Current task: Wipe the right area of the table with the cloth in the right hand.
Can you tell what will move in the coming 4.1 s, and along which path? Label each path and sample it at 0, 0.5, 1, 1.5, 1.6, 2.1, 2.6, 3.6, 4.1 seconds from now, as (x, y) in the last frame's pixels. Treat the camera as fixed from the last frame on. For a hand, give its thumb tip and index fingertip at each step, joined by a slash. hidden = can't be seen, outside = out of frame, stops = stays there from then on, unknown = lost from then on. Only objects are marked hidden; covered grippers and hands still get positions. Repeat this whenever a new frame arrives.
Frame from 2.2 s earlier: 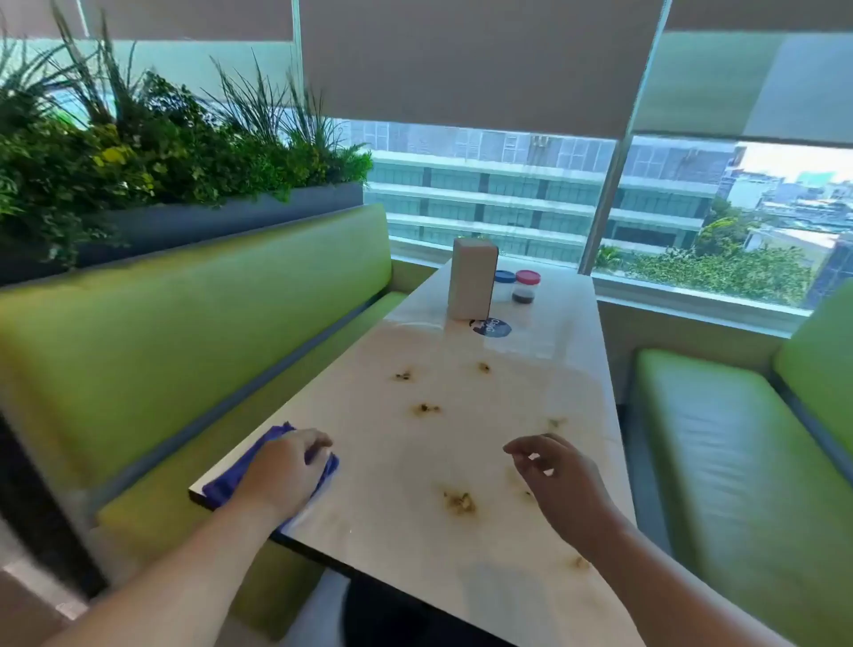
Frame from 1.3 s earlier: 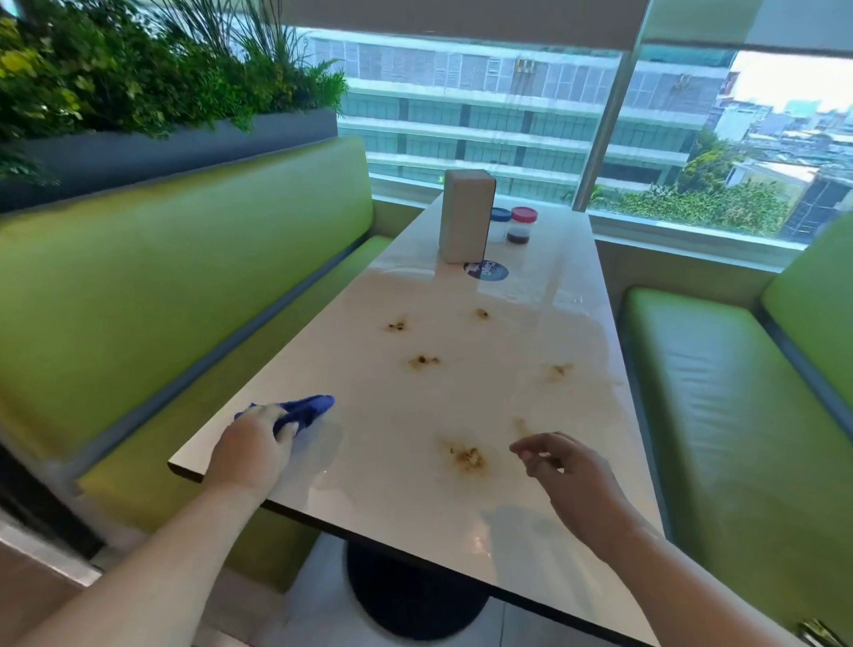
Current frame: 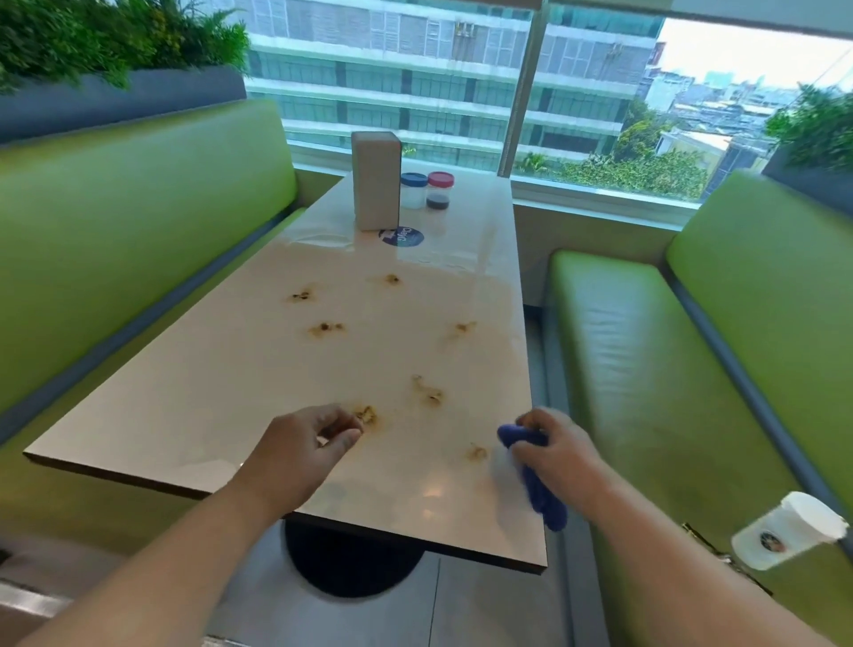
blue cleaning cloth: (532, 470) (509, 467) (491, 492) (504, 457) (500, 460) (511, 446) (496, 456) (489, 457) (470, 462)
left hand: (358, 432)/(364, 435) (349, 492)/(354, 484) (349, 515)/(364, 482) (343, 512)/(369, 480) (344, 514)/(370, 480) (344, 515)/(370, 480) (345, 513)/(367, 479) (347, 515)/(373, 474) (326, 515)/(353, 480)
right hand: (516, 446)/(518, 435) (504, 474)/(503, 442) (493, 511)/(478, 483) (492, 469)/(483, 437) (488, 475)/(476, 441) (516, 458)/(503, 427) (471, 466)/(453, 436) (482, 473)/(462, 443) (445, 479)/(425, 447)

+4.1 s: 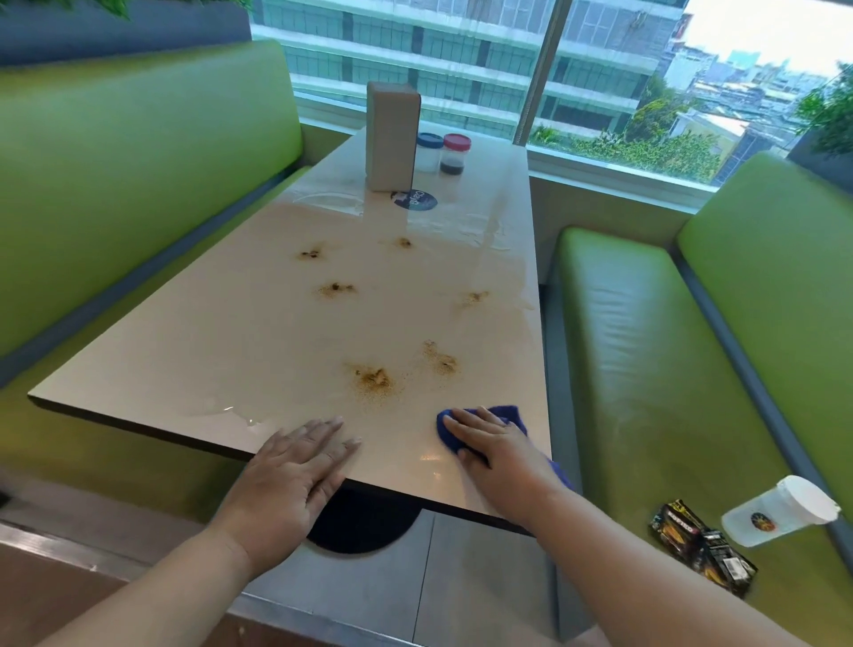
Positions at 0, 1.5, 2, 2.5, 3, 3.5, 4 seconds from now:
blue cleaning cloth: (485, 428) (458, 456) (485, 429) (503, 385) (503, 360) (485, 348) (471, 365)
left hand: (342, 471)/(367, 439) (330, 471)/(360, 437) (343, 451)/(360, 445) (350, 389)/(354, 395) (346, 374)/(353, 377) (341, 369)/(349, 369) (367, 438)/(377, 411)
right hand: (459, 443)/(439, 411) (437, 476)/(408, 445) (474, 451)/(447, 423) (502, 408)/(477, 384) (498, 377)/(476, 351) (472, 358)/(456, 332) (460, 378)/(440, 353)

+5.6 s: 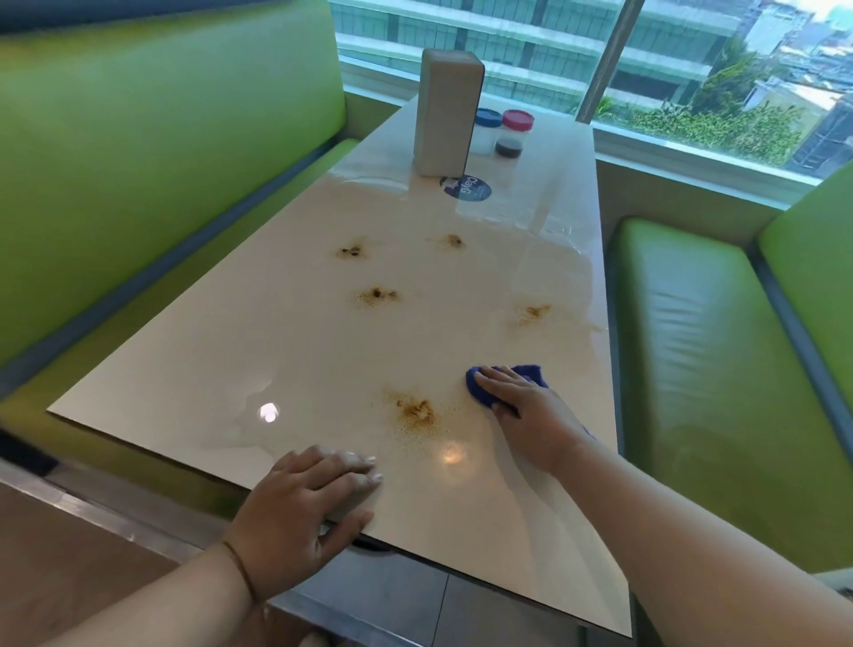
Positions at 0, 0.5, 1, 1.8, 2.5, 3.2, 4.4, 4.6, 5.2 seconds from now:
blue cleaning cloth: (504, 384) (496, 388) (498, 377) (514, 402) (489, 433) (471, 388) (448, 368) (439, 386) (501, 381)
left hand: (370, 514)/(378, 481) (373, 512)/(382, 483) (215, 353)/(224, 340) (217, 342)/(228, 331) stops
right hand: (499, 398)/(475, 369) (494, 402)/(468, 376) (496, 389)/(470, 361) (508, 422)/(484, 388) (475, 450)/(453, 410) (461, 400)/(443, 369) (444, 379)/(420, 351) (431, 404)/(405, 373) (490, 392)/(477, 358)

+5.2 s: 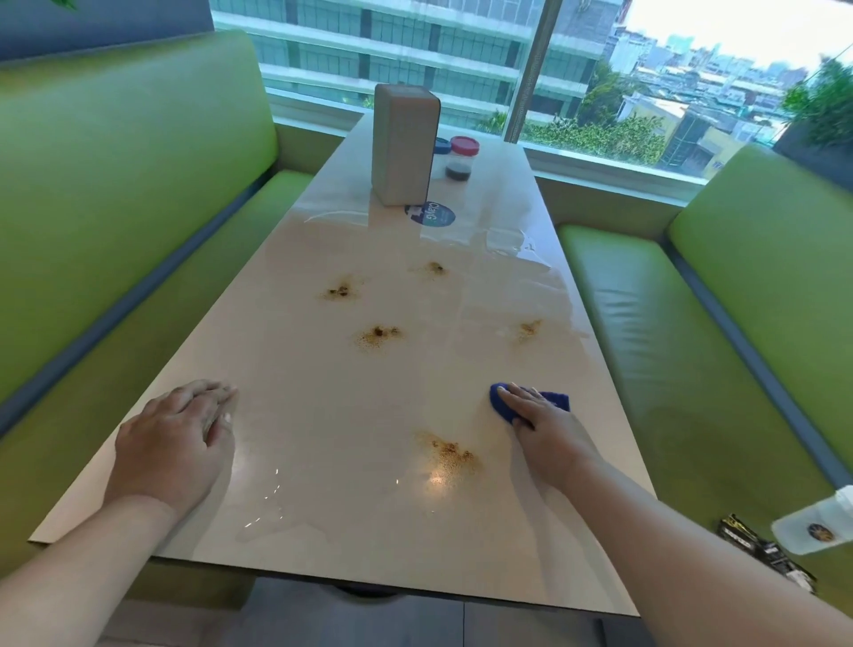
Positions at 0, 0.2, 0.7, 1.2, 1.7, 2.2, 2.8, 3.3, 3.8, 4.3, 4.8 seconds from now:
blue cleaning cloth: (526, 403) (519, 438) (537, 450) (527, 451) (515, 471) (485, 505) (503, 480) (493, 455) (485, 456) (481, 472) (481, 454)
left hand: (223, 416)/(232, 394) (225, 415)/(233, 393) (228, 417)/(230, 397) (213, 458)/(193, 427) (204, 453)/(193, 423) stops
right hand: (519, 415)/(498, 384) (515, 455)/(488, 422) (528, 463)/(503, 429) (519, 463)/(494, 427) (501, 486)/(477, 446) (479, 525)/(443, 491) (495, 496)/(466, 458) (483, 468)/(460, 431) (474, 472)/(452, 434) (475, 489)/(443, 457) (478, 470)/(448, 436)

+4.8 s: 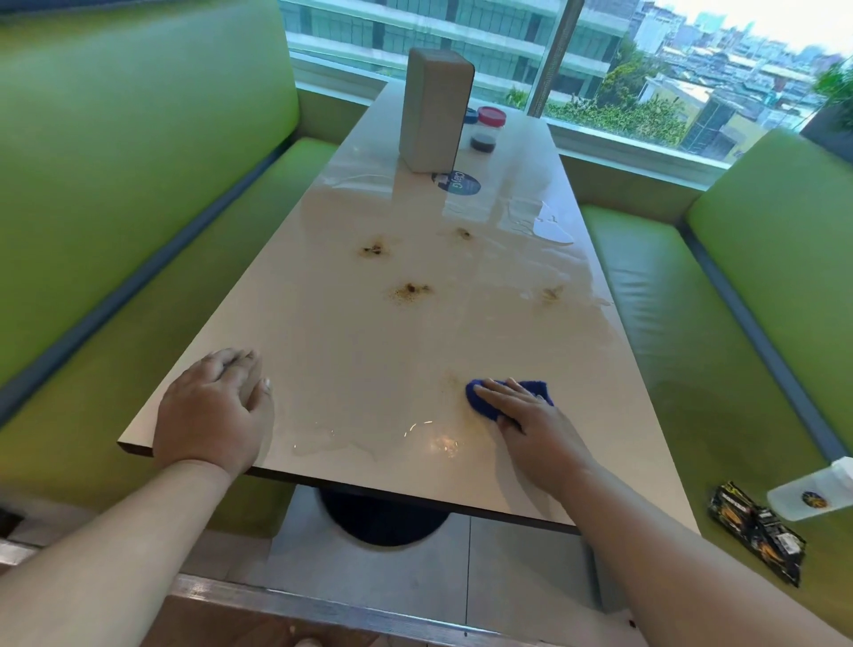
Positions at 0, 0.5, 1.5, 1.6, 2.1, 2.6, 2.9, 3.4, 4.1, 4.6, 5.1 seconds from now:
blue cleaning cloth: (508, 396) (492, 376) (467, 378) (471, 396) (509, 419) (514, 409) (485, 450) (478, 468) (334, 418) (349, 406) (370, 415)
right hand: (504, 410)/(477, 380) (489, 389)/(463, 359) (460, 392)/(431, 365) (472, 413)/(436, 389) (506, 435)/(473, 406) (509, 424)/(480, 393) (482, 472)/(444, 444) (481, 495)/(441, 469) (350, 440)/(306, 408) (322, 426)/(294, 394) (348, 437)/(315, 406)

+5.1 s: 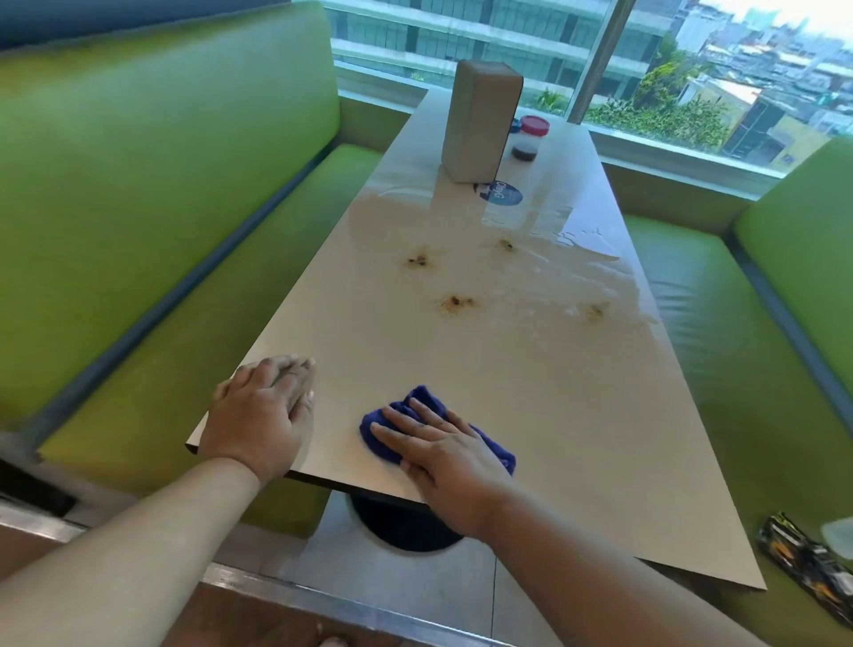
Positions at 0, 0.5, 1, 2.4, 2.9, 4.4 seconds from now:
blue cleaning cloth: (424, 431) (456, 440) (450, 425) (394, 368) (402, 333) (416, 301)
left hand: (308, 397)/(309, 368) (308, 398)/(310, 369) (311, 397)/(311, 369) (306, 352)/(309, 327) (311, 346)/(303, 330) (305, 336)/(302, 320)
right hand: (403, 451)/(371, 418) (435, 461)/(404, 429) (430, 440)/(403, 404) (380, 382)/(352, 357) (388, 341)/(368, 317) (407, 320)/(395, 278)

